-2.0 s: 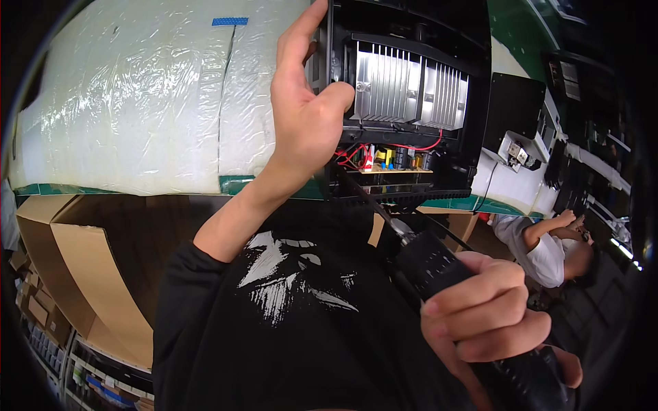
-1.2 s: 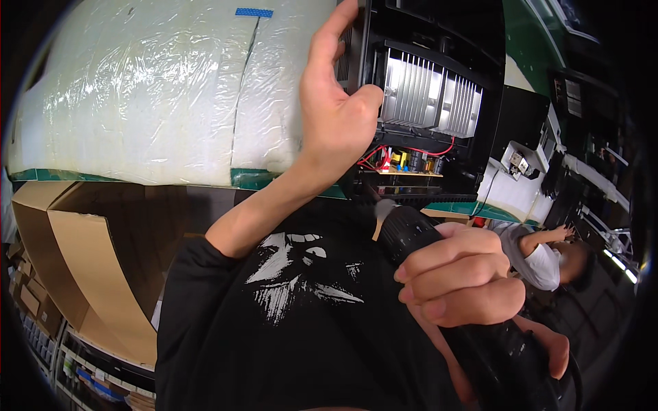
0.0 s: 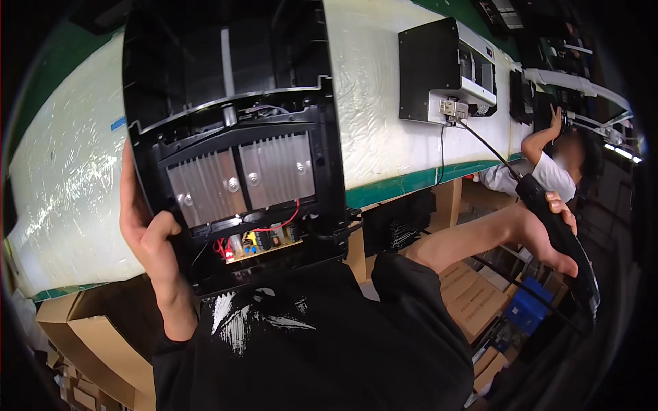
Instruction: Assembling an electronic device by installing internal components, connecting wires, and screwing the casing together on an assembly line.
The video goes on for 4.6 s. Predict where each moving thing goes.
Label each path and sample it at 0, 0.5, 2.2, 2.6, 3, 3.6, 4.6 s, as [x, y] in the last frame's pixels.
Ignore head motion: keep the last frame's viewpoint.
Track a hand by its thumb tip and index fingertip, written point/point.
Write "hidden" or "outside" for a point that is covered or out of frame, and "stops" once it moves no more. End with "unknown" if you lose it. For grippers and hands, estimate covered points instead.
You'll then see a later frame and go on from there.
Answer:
black device housing with heatsinks and power cord: [231, 123] [220, 127] [237, 150] stops
black electric screwdriver: [553, 226] [547, 208] [576, 133] [483, 120] [483, 119] [457, 131] [584, 253]
left hand: [170, 218]/[131, 139] [163, 224]/[122, 147] [183, 239]/[147, 160] [184, 239]/[147, 159] [183, 239]/[146, 160] stops
right hand: [566, 283]/[571, 213] [564, 259]/[559, 193] unknown

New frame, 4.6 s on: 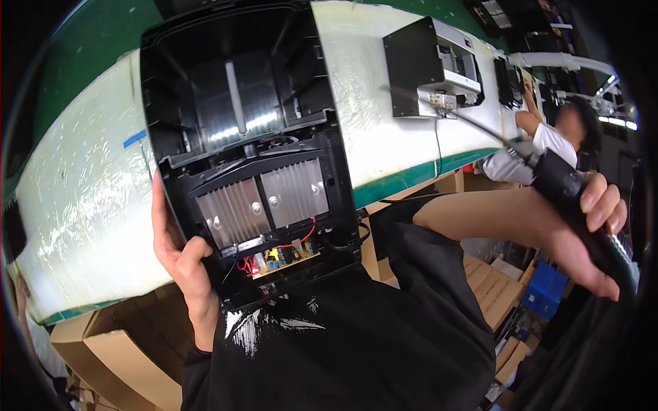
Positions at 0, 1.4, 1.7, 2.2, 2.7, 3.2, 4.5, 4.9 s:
black device housing with heatsinks and power cord: [250, 156] [255, 145] [254, 143] [285, 133] [306, 170] [306, 170] [319, 164] [311, 157]
black electric screwdriver: [581, 211] [516, 72] [553, 118] [596, 161] [567, 113] [477, 30] outside outside
left hand: [203, 246]/[165, 172] [194, 239]/[157, 169] [200, 239]/[163, 165] [197, 170]/[226, 85] [227, 151]/[289, 88] [229, 150]/[293, 85] [220, 154]/[273, 94] [217, 149]/[268, 92]
right hand: [600, 304]/[612, 226] [554, 61]/[565, 63] [592, 116]/[574, 99] unknown

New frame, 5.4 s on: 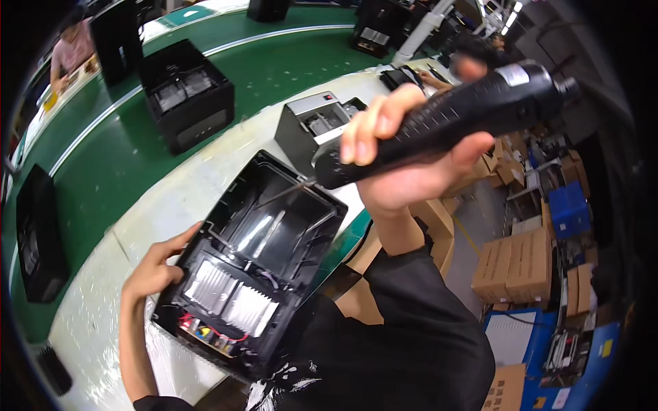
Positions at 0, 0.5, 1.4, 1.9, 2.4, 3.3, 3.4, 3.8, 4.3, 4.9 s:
black device housing with heatsinks and power cord: [247, 262] [203, 237] [203, 257] [187, 255] [188, 262] [191, 262] [190, 262] [188, 262] [186, 263] [190, 258]
black electric screwdriver: [427, 128] [489, 194] [423, 122] [363, 93] [352, 127] [314, 247] [315, 245] [314, 245] [458, 209] [450, 157]
left hand: [173, 281]/[199, 224] [159, 188]/[186, 181] [292, 329]/[285, 292] [250, 334]/[254, 304] [245, 334]/[246, 304] stops
right hand: [503, 152]/[468, 56] [527, 218]/[509, 170] [467, 118]/[416, 105] [373, 59]/[364, 61] unknown

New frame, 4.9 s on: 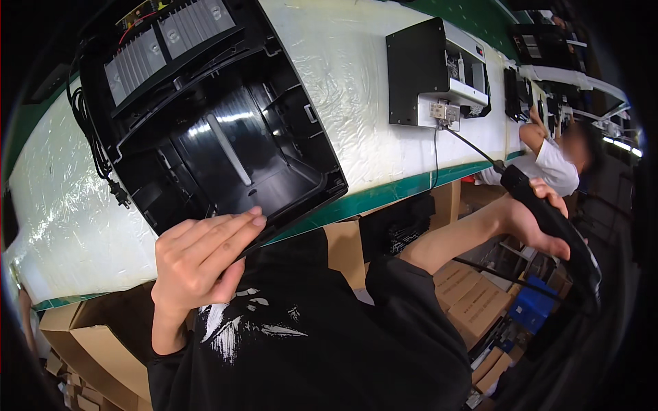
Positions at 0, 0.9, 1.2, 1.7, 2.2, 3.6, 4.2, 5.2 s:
black device housing with heatsinks and power cord: [206, 113] [221, 109] [225, 111] [187, 132] [163, 172] [152, 174] [136, 166] [196, 124]
black electric screwdriver: [547, 218] [552, 209] [558, 151] [558, 138] hidden [333, 350] [266, 374] [440, 144]
left hand: [234, 254]/[257, 220] [228, 254]/[252, 218] [231, 255]/[252, 220] [232, 253]/[226, 229] [269, 221]/[256, 202] [270, 232]/[255, 208] [270, 212]/[259, 212] [114, 148]/[85, 134]
right hand: [559, 265]/[553, 196] [565, 258]/[551, 186] [596, 182]/[566, 134] [597, 145]/[572, 118] unknown

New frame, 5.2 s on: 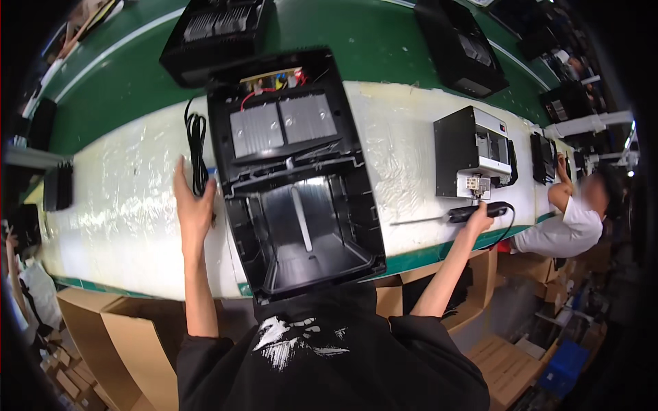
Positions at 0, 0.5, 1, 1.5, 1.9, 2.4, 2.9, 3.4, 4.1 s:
black device housing with heatsinks and power cord: [293, 180] [285, 175] [335, 178] outside outside stops
left hand: [209, 180]/[183, 158] [204, 198]/[224, 190] [271, 206]/[288, 190] [389, 38]/[412, 37] outside/[393, 7] [309, 72]/[325, 62] [295, 137]/[310, 122] [294, 136]/[307, 122] [304, 139]/[309, 123]
right hand: [482, 200]/[485, 208] [425, 238]/[422, 213] [443, 252]/[430, 188] [359, 174]/[363, 147] unknown

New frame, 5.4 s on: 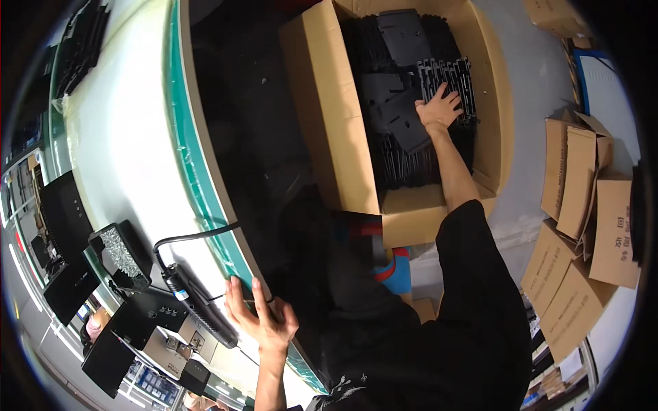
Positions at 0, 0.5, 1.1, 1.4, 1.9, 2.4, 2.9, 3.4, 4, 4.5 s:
stack of black plastic panels: [446, 90] [446, 90] [446, 90] [446, 90] [475, 88] [465, 78] [488, 152] outside [264, 395] [262, 388]
left hand: [275, 303]/[253, 277] [272, 309]/[247, 283] [271, 309]/[246, 284] [271, 308]/[245, 284] [270, 308]/[246, 282] [274, 306]/[251, 281] [282, 299]/[262, 271] [309, 311]/[297, 309] [296, 362]/[284, 363] [290, 341]/[287, 341]
right hand: [422, 102]/[451, 84] [434, 97]/[465, 78] [441, 98]/[462, 78] [440, 99]/[457, 79] [443, 97]/[459, 75] [441, 90]/[455, 80] [460, 108]/[485, 97] [533, 315]/[521, 253] outside/[250, 400] [249, 403]/[249, 392]

